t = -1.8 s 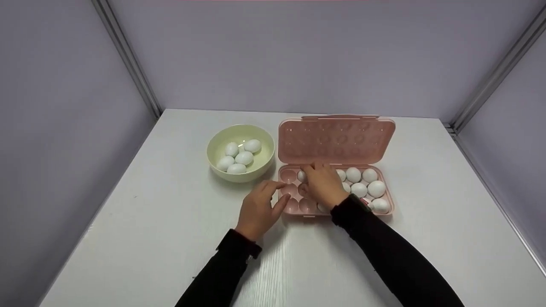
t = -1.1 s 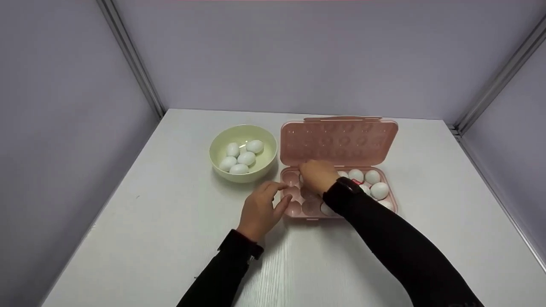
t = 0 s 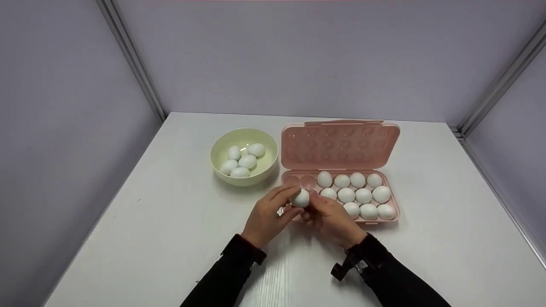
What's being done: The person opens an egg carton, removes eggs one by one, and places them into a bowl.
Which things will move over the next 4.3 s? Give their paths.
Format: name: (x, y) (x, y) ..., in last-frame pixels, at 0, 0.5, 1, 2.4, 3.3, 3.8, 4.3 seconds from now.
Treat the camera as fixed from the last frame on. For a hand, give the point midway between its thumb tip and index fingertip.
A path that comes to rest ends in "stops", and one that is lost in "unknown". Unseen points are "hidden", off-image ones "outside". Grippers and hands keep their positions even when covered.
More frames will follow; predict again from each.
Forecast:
white egg: (300, 198) (298, 201) (298, 201) (248, 164) (248, 167) (242, 169) (234, 173)
left hand: (299, 200) (301, 202) (300, 203) (247, 164) (248, 167) (246, 169) (284, 178)
right hand: (302, 197) (301, 201) (301, 201) (296, 202) (293, 206) (293, 207) (302, 207)

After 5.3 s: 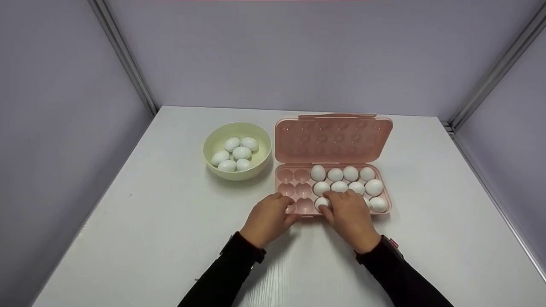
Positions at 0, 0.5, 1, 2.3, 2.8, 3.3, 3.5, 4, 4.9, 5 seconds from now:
white egg: (322, 204) (310, 202) (312, 203) (306, 202) (262, 168) (243, 158) (242, 157) (242, 154) (244, 162) (244, 162)
left hand: (294, 212) (305, 200) (311, 206) (309, 204) (265, 167) (245, 156) (243, 155) (242, 154) (240, 161) (241, 160)
right hand: (321, 200) (315, 197) (315, 198) (313, 202) stops

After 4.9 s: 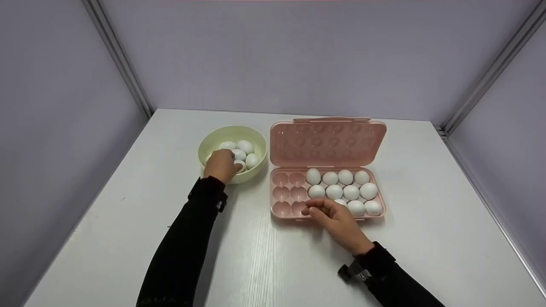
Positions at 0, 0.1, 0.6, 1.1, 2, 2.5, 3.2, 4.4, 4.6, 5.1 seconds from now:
white egg: (317, 192) (317, 192) (317, 192) (317, 192) (317, 193) (313, 192) (297, 202) (255, 168) (237, 156) (233, 155)
left hand: (235, 165) (236, 163) (250, 158) (287, 202) (286, 202) (285, 201) (300, 203) (256, 167) (239, 154) (233, 153)
right hand: (305, 208) (305, 208) (305, 208) (307, 206) (312, 196) (313, 192) (297, 197) (297, 205) stops

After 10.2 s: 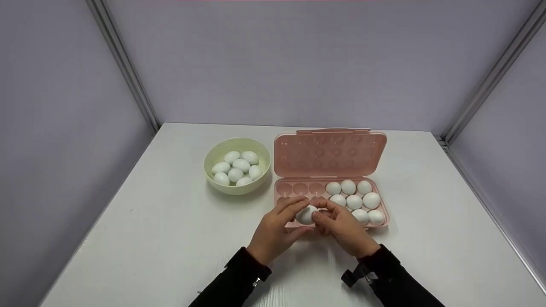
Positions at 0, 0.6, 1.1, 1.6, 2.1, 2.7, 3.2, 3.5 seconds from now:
white egg: (307, 215) (306, 218) (305, 218) (288, 203) (227, 178) (225, 176) hidden hidden
left hand: (309, 215) (309, 219) (309, 219) (292, 204) (231, 176) (227, 178) stops
right hand: (309, 211) (307, 214) (307, 216) (306, 216) (303, 218) stops

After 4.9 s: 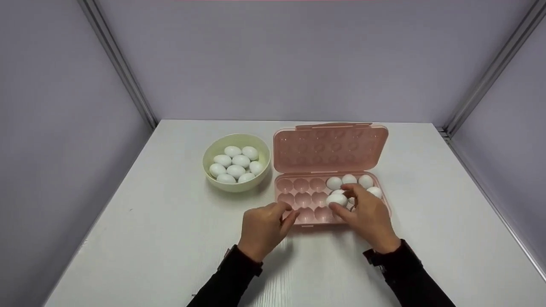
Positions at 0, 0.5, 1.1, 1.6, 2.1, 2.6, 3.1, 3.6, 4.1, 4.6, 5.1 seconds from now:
white egg: (337, 201) (316, 212) (312, 222) (311, 222) (311, 222) (309, 219) (301, 213) (254, 182) (229, 172) (234, 173) (235, 172)
left hand: (293, 212) (305, 219) (316, 223) (315, 222) (315, 223) (311, 220) (303, 214) (256, 183) (230, 173) (232, 177) (234, 180)
right hand: (334, 200) (318, 209) (312, 220) (312, 221) (312, 221) (315, 213) stops

